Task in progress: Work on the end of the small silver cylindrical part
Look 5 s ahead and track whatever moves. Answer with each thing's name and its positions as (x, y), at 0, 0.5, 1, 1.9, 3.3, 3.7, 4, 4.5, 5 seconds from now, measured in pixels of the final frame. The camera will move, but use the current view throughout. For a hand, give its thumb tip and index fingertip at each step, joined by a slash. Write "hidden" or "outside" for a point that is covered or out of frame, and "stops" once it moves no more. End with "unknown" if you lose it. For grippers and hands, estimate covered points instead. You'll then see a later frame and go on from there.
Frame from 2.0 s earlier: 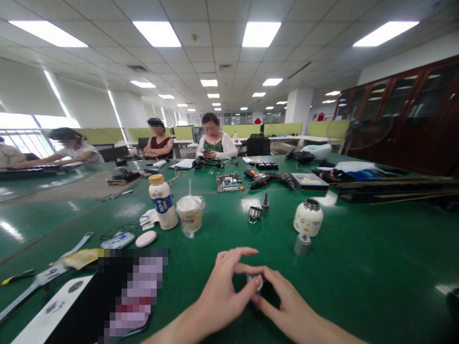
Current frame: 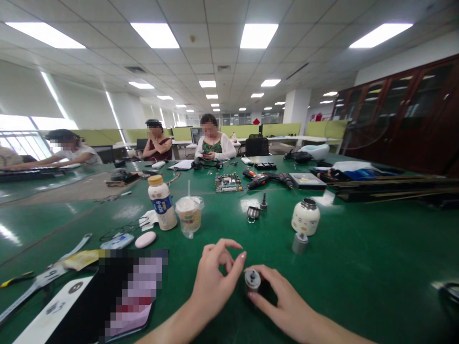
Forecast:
left hand: (246, 258)/(243, 248) (245, 261)/(244, 251) (244, 256)/(240, 248) (253, 275)/(254, 266) (252, 273)/(252, 260) (246, 277)/(258, 258) (231, 283)/(255, 244) (239, 277)/(264, 261) (250, 270)/(258, 261)

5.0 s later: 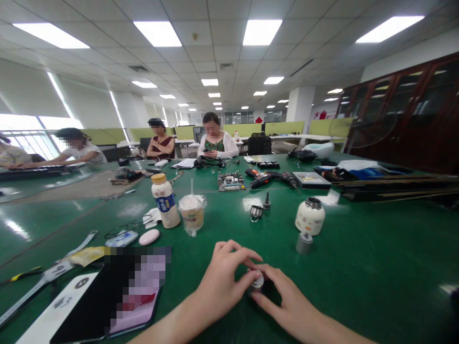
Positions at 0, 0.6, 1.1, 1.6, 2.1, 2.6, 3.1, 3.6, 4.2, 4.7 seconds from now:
left hand: (254, 269)/(262, 260) (238, 256)/(239, 245) (252, 277)/(259, 259) (260, 297)/(252, 254) (256, 296)/(254, 262) (256, 295)/(255, 272) (259, 295)/(258, 272) (258, 297)/(258, 271) (258, 296)/(258, 274) (259, 297)/(258, 276)
right hand: (254, 294)/(249, 275) (256, 295)/(250, 279) (256, 295)/(249, 276) (277, 296)/(259, 258) (271, 292)/(269, 293) (279, 315)/(265, 310) (254, 277)/(250, 279) (262, 243)/(259, 243) (252, 268)/(249, 269) (262, 247)/(265, 273)

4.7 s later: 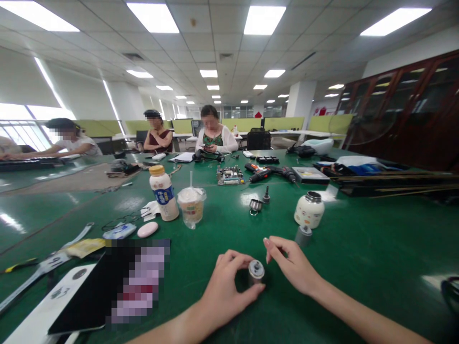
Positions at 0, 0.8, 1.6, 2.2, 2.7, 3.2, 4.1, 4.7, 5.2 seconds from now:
left hand: (258, 287)/(257, 266) (258, 287)/(257, 266) (256, 286)/(258, 270) (257, 286)/(258, 268) (256, 287)/(258, 271) (249, 289)/(250, 256) (259, 284)/(260, 262) stops
right hand: (263, 239)/(265, 264) (264, 250)/(258, 247) (254, 265)/(254, 275) (262, 272)/(260, 287) (261, 275)/(255, 287) (261, 274)/(254, 282) (256, 265)/(253, 267) (258, 251)/(255, 251) (264, 251)/(258, 248)

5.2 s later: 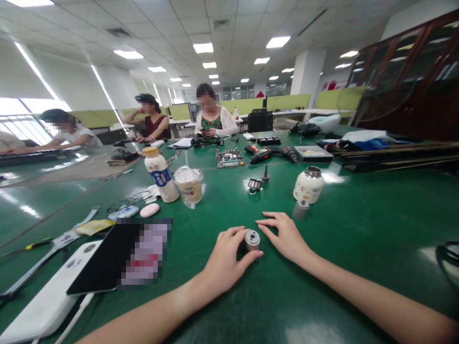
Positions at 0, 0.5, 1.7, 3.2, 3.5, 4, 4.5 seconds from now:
left hand: (260, 254)/(255, 234) (257, 254)/(258, 235) (248, 252)/(258, 231) (256, 239)/(260, 235) (252, 237)/(255, 234) (246, 233)/(258, 211) (251, 237)/(254, 216)
right hand: (261, 225)/(256, 223) (254, 235)/(247, 233) (250, 249)/(246, 239) (247, 250)/(248, 244) stops

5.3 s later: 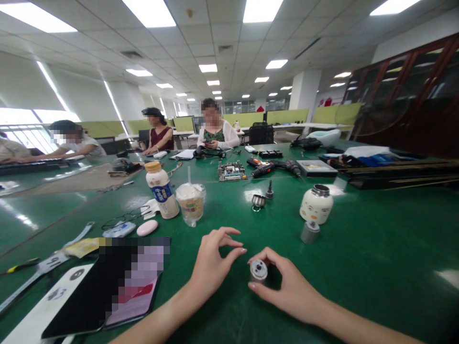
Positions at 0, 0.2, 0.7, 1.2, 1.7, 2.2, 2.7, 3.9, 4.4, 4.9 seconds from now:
left hand: (244, 250)/(242, 236) (261, 260)/(256, 241) (257, 265)/(257, 237) (256, 256)/(254, 236) (238, 255)/(237, 236) (260, 266)/(259, 242) (254, 263)/(255, 239) (241, 247)/(237, 233) (257, 267)/(257, 246) (256, 267)/(256, 241)
right hand: (253, 284)/(254, 270) (253, 285)/(257, 272) (254, 283)/(256, 272) (253, 283)/(255, 271) (254, 284)/(253, 269) (254, 285)/(256, 274) (254, 286)/(254, 272) (254, 285)/(243, 258) (253, 287)/(248, 275) (251, 288)/(245, 272)

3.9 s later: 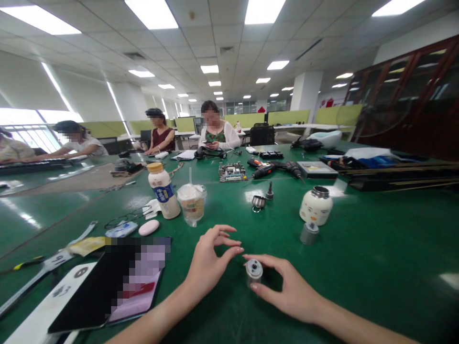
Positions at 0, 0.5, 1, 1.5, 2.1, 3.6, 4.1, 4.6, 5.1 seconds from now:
left hand: (240, 248)/(237, 233) (257, 267)/(257, 246) (255, 267)/(256, 242) (235, 251)/(233, 235) (259, 271)/(256, 247) (237, 256)/(236, 233) (253, 262)/(251, 239) (256, 263)/(252, 241) (254, 267)/(255, 237)
right hand: (253, 285)/(243, 259) (252, 286)/(248, 275) (250, 287)/(244, 272) (250, 288)/(242, 262) (250, 288)/(244, 270) (249, 289)/(242, 261) (249, 288)/(244, 268) stops

